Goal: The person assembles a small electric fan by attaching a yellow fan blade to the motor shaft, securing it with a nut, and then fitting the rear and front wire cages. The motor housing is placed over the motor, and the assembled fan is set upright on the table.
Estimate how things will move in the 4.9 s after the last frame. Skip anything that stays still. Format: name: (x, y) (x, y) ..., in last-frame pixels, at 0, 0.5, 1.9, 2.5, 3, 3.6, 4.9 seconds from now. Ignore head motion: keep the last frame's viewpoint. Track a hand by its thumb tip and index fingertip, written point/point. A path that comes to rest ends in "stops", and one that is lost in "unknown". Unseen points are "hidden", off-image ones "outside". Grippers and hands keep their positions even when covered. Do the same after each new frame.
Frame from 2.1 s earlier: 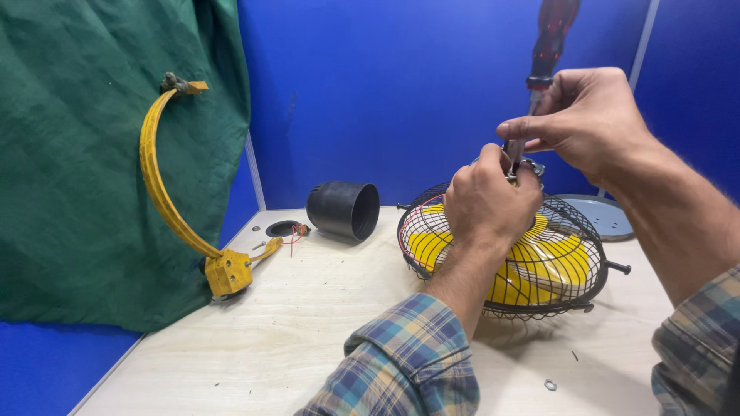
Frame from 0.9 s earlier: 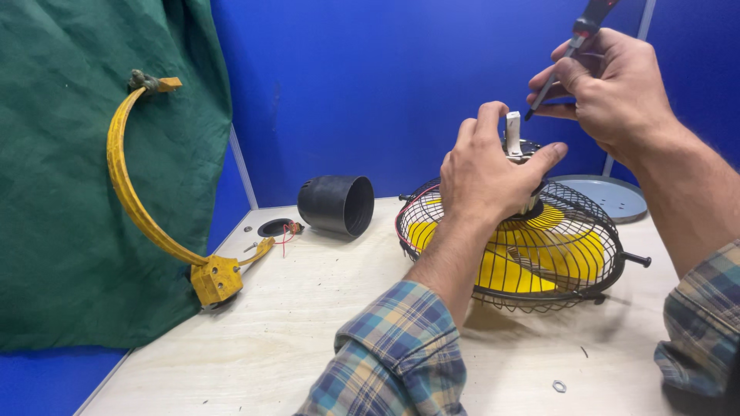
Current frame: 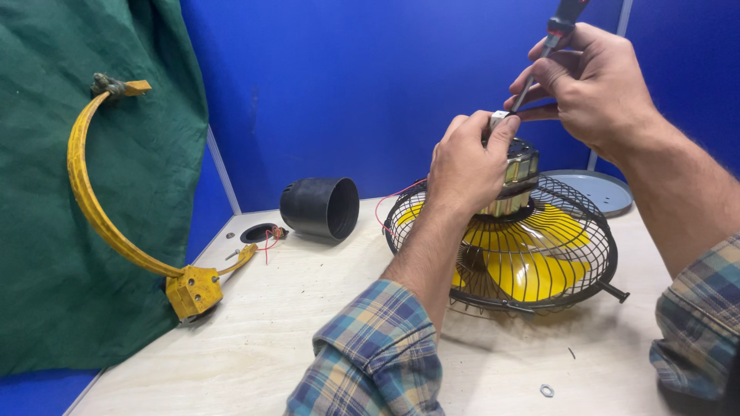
screwdriver with black and red handle: (555, 37) (538, 37) (533, 38) (557, 50) (564, 49) (540, 54) (558, 44)
left hand: (515, 117)/(503, 131) (517, 117)/(505, 129) (517, 115)/(504, 127) (510, 116)/(501, 129) (509, 116)/(500, 128) (505, 112)/(501, 105) (518, 142)/(513, 143)
right hand: (539, 62)/(530, 59) (522, 76)/(520, 74) (508, 82)/(518, 78) (516, 77)/(506, 77) (519, 81)/(506, 83) (500, 86)/(503, 96) outside

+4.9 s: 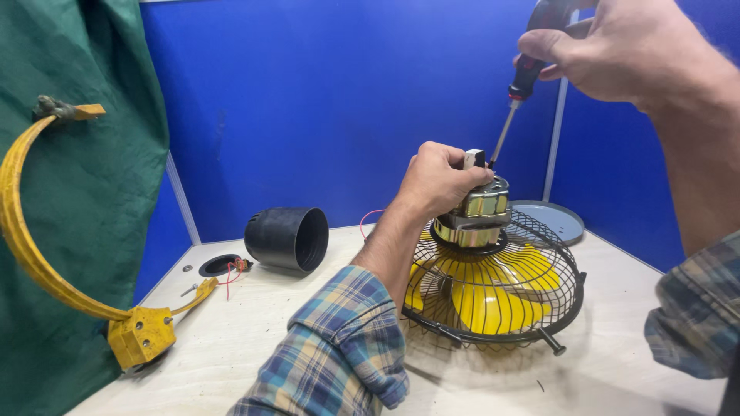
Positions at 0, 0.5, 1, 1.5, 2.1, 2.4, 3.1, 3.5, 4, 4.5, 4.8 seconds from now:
right hand: (540, 43)/(543, 35) (533, 37)/outside (528, 8)/(526, 24) (539, 23)/(550, 26) (544, 38)/(554, 37) (544, 8)/outside (543, 20)/(547, 16) (523, 17)/(533, 20) (547, 10)/(547, 1) (523, 22)/(550, 12) (529, 23)/outside

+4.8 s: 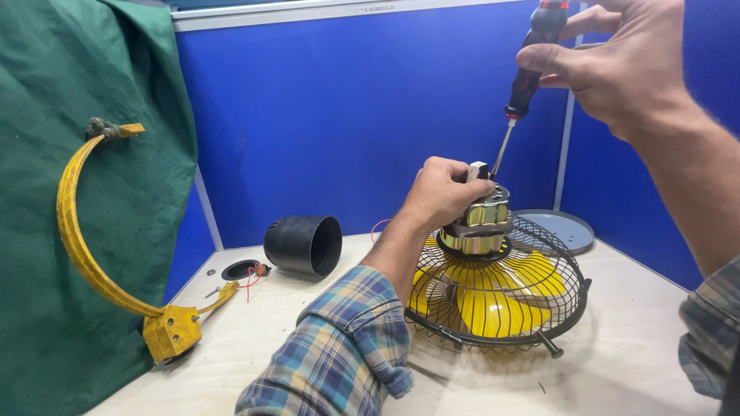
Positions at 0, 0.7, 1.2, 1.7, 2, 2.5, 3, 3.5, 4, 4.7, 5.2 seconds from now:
small caged fan with yellow blades: (486, 270) (476, 264) (469, 264) (479, 261) (469, 247) stops
screwdriver with black and red handle: (518, 106) (632, 270) hidden hidden hidden hidden hidden hidden hidden hidden hidden
black plastic motor housing: (303, 246) (303, 246) (303, 246) (303, 246) (303, 246) (277, 251) (299, 251) (306, 250) (322, 220) (368, 177) (378, 214)
left hand: (487, 187)/(483, 187) (476, 170)/(467, 187) (371, 209)/(370, 208) (384, 238)/(381, 265) (382, 249)/(395, 268) (282, 286)/(274, 283) (302, 293)/(303, 298) (311, 280)/(308, 283) (293, 211)/(298, 213) (348, 187)/(347, 183) (402, 220)/(370, 215)
right hand: (526, 48)/(536, 18) (585, 220)/(580, 204) (552, 264)/(559, 243) (550, 229)/(546, 239) (550, 226)/(547, 232) (546, 236)/(547, 231) (547, 233)/(545, 230) (545, 234)/(544, 232) (543, 238)/(554, 226) (540, 240)/(548, 228) (533, 248)/(540, 231)

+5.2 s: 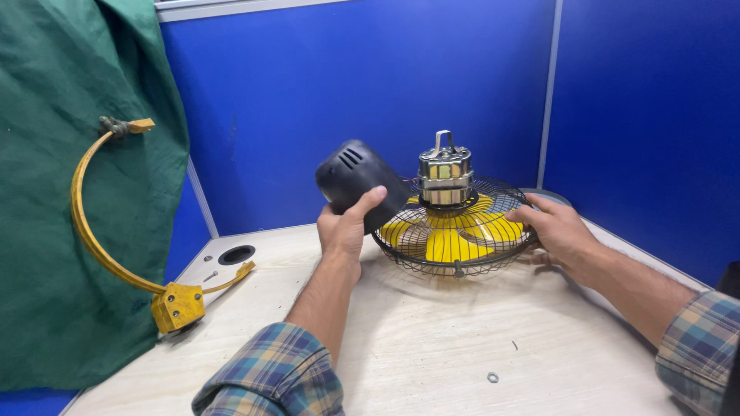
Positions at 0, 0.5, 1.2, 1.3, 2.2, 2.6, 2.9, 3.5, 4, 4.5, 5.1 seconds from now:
small caged fan with yellow blades: (452, 221) (438, 217) (446, 224) (446, 226) (438, 222) (445, 227) (453, 226) (446, 221) (439, 201) (429, 221) (429, 225)
black plastic motor housing: (361, 185) (361, 142) (445, 136) (448, 146) (431, 160) (437, 170) (448, 167) (437, 163) (434, 143) (424, 274) (434, 279)
left hand: (384, 190)/(356, 188) (387, 144)/(333, 142) (470, 159)/(413, 122) (472, 167)/(414, 129) (429, 191)/(398, 151) (391, 206)/(367, 200) (364, 221)/(354, 210) (399, 268)/(370, 208) (343, 178)/(342, 185) (349, 204)/(321, 209) (347, 237)/(321, 238)
right hand: (511, 216)/(519, 202) (501, 207)/(514, 225) (480, 221)/(490, 207) (480, 221)/(490, 207) (499, 209)/(507, 193) (511, 203)/(531, 193) (527, 199)/(535, 191) (545, 232)/(523, 197) (517, 226)/(526, 186) (526, 179)/(511, 193) (516, 215)/(512, 198)

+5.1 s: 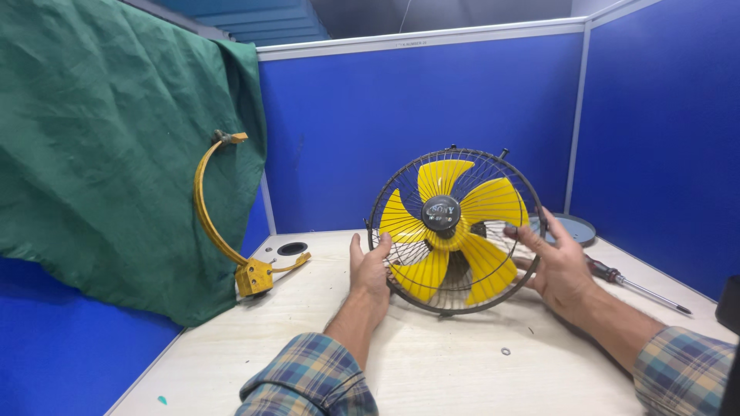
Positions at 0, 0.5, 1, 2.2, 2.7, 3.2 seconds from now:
small caged fan with yellow blades: (454, 230) (474, 222) (463, 226) (476, 225) stops
black plastic motor housing: (457, 268) (457, 252) (453, 265) (472, 265) stops
left hand: (386, 234)/(362, 236) (419, 251)/(420, 254) (400, 275)/(391, 268) (409, 307)/(396, 278) (405, 321)/(398, 296) (411, 323)/(411, 311)
right hand: (528, 223)/(527, 212) (539, 230)/(564, 212) (551, 224)/(544, 217) (550, 267)/(560, 245) (560, 278)/(568, 254) (558, 281)/(560, 258)

